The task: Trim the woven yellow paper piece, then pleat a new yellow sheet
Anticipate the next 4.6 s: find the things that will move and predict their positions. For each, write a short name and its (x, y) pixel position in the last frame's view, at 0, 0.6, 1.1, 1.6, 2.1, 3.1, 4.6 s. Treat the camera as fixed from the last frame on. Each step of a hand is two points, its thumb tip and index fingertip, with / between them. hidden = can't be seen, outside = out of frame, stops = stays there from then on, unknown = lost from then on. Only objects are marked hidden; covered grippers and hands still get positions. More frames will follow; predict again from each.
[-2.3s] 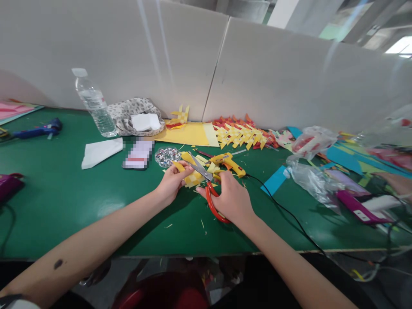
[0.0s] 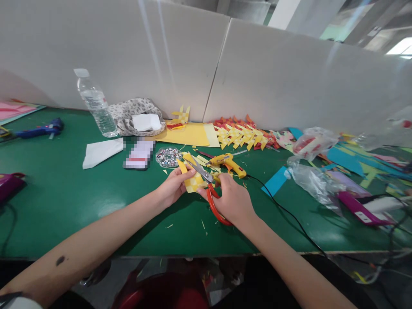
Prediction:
scissors with red and yellow handles: (212, 184) (211, 183) (212, 181) (214, 182) (212, 183) (213, 183) (227, 171)
left hand: (197, 171)/(196, 170) (196, 169)/(195, 170) (192, 163)/(187, 163) (196, 167)/(192, 168) (195, 168)/(192, 168) (197, 170)/(195, 169) (187, 158)/(186, 160)
right hand: (203, 187)/(217, 187) (202, 187)/(215, 187) (204, 186)/(218, 186) (207, 187)/(219, 185) (207, 188)/(217, 188) (205, 189)/(221, 193) (218, 176)/(231, 183)

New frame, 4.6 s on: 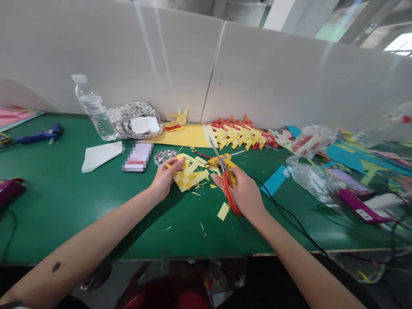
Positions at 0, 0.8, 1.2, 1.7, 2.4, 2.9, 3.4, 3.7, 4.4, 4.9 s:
scissors with red and yellow handles: (225, 172) (211, 182) (210, 183) (210, 184) (216, 178) (225, 171) (224, 172) (217, 178) (214, 178) (209, 183)
woven yellow paper fish: (187, 177) (190, 183) (190, 182) (189, 183) (189, 183) (197, 178) (203, 199) (199, 201) (196, 176) (196, 181)
left hand: (185, 160)/(183, 162) (195, 171)/(191, 169) (192, 167)/(190, 168) (192, 167)/(191, 169) (190, 164)/(188, 167) (199, 174)/(198, 175) (200, 176)/(198, 173) (201, 184)/(201, 174) (191, 165)/(187, 167) (192, 167)/(190, 169)
right hand: (215, 176)/(229, 183) (204, 189)/(216, 184) (203, 190)/(219, 192) (202, 190)/(218, 194) (207, 182)/(222, 190) (210, 172)/(213, 181) (212, 188)/(218, 181) (210, 193)/(214, 186) (206, 184)/(217, 189) (202, 189)/(214, 190)

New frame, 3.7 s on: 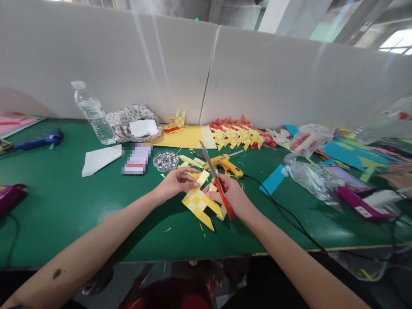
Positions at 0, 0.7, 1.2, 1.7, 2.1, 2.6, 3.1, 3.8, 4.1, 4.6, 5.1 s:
scissors with red and yellow handles: (216, 179) (213, 179) (207, 184) (209, 184) (209, 184) (210, 183) (212, 183) (214, 180) (211, 183) stops
woven yellow paper fish: (198, 202) (195, 178) (194, 182) (196, 184) (197, 186) (199, 185) (201, 185) (200, 182) (200, 185) (195, 188) (192, 190)
left hand: (200, 185)/(200, 176) (189, 166)/(186, 169) (191, 168)/(189, 170) (194, 171)/(191, 173) (195, 173)/(192, 173) (194, 174)/(193, 175) (196, 177)/(194, 176) (194, 172)/(192, 172) (196, 174)/(193, 173) (193, 171)/(190, 172) (192, 170)/(190, 172)
right hand: (209, 194)/(213, 187) (204, 185)/(216, 189) (201, 191)/(213, 191) (202, 191)/(212, 188) (202, 191)/(211, 187) (203, 188)/(216, 181) (205, 188)/(219, 183) (205, 187)/(222, 188) (203, 189)/(218, 189) (204, 189)/(218, 189) (201, 190)/(217, 196)

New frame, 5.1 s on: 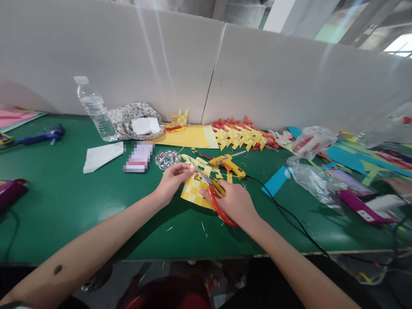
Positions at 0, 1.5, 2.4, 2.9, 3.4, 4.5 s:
scissors with red and yellow handles: (211, 185) (213, 183) (213, 181) (220, 175) (213, 181) (211, 183)
woven yellow paper fish: (194, 190) (200, 182) (201, 180) (188, 179) (192, 183) (191, 184)
left hand: (195, 170)/(193, 171) (196, 171)/(192, 171) (195, 169)/(191, 171) (183, 162)/(184, 166) (196, 170)/(190, 170) (196, 171)/(192, 172)
right hand: (204, 190)/(219, 196) (205, 188)/(217, 187) (206, 187)/(221, 192) (212, 180)/(222, 185) (206, 186)/(217, 182) (204, 188)/(215, 185)

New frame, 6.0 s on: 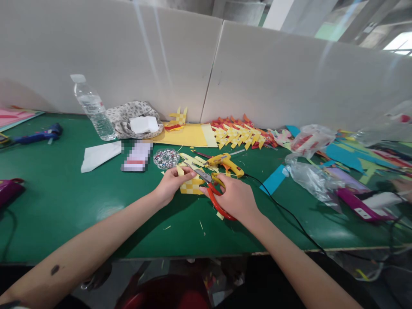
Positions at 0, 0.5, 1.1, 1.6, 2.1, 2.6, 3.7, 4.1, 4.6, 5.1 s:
scissors with red and yellow handles: (211, 182) (218, 173) (220, 173) (211, 180) (210, 181) (211, 182) (230, 167) (226, 169) (241, 164) (238, 166)
woven yellow paper fish: (191, 184) (189, 184) (189, 183) (189, 184) (190, 185) (190, 184) (192, 181) (192, 176) (212, 172) (208, 174)
left hand: (196, 173)/(193, 173) (194, 169)/(191, 170) (195, 174)/(190, 168) (194, 169)/(190, 170) (195, 170)/(191, 171) (195, 170)/(191, 171) (188, 164)/(193, 166) (187, 162)/(194, 162) (203, 193)/(211, 179) (197, 172)/(195, 175)
right hand: (205, 186)/(218, 189) (210, 179)/(220, 179) (211, 178)/(221, 175) (204, 187)/(214, 180) (203, 188)/(214, 183) (204, 188)/(221, 189) (219, 170)/(230, 182) (215, 172)/(221, 183) (219, 173)/(232, 174) (217, 173)/(230, 173)

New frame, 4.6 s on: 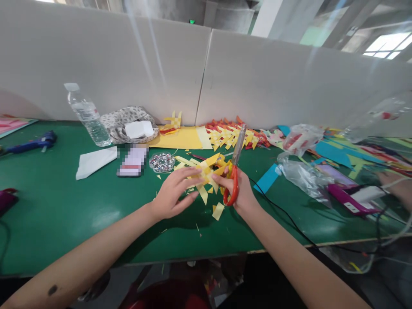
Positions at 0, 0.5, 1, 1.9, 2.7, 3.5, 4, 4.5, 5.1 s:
scissors with red and yellow handles: (234, 165) (231, 166) (226, 174) (223, 186) stops
woven yellow paper fish: (205, 173) (202, 176) (186, 161) (206, 177) (193, 203) (195, 203) stops
left hand: (197, 194)/(204, 181) (191, 174)/(190, 177) (176, 162)/(173, 165) (195, 175)/(193, 179) (164, 149)/(166, 152) (155, 161)/(154, 165) (156, 161)/(157, 166) (168, 162)/(167, 165) (172, 160)/(168, 164)
right hand: (212, 175)/(225, 175) (211, 175)/(223, 174) (223, 184)/(226, 175) (218, 179)/(223, 185) (204, 200)/(209, 209) unknown

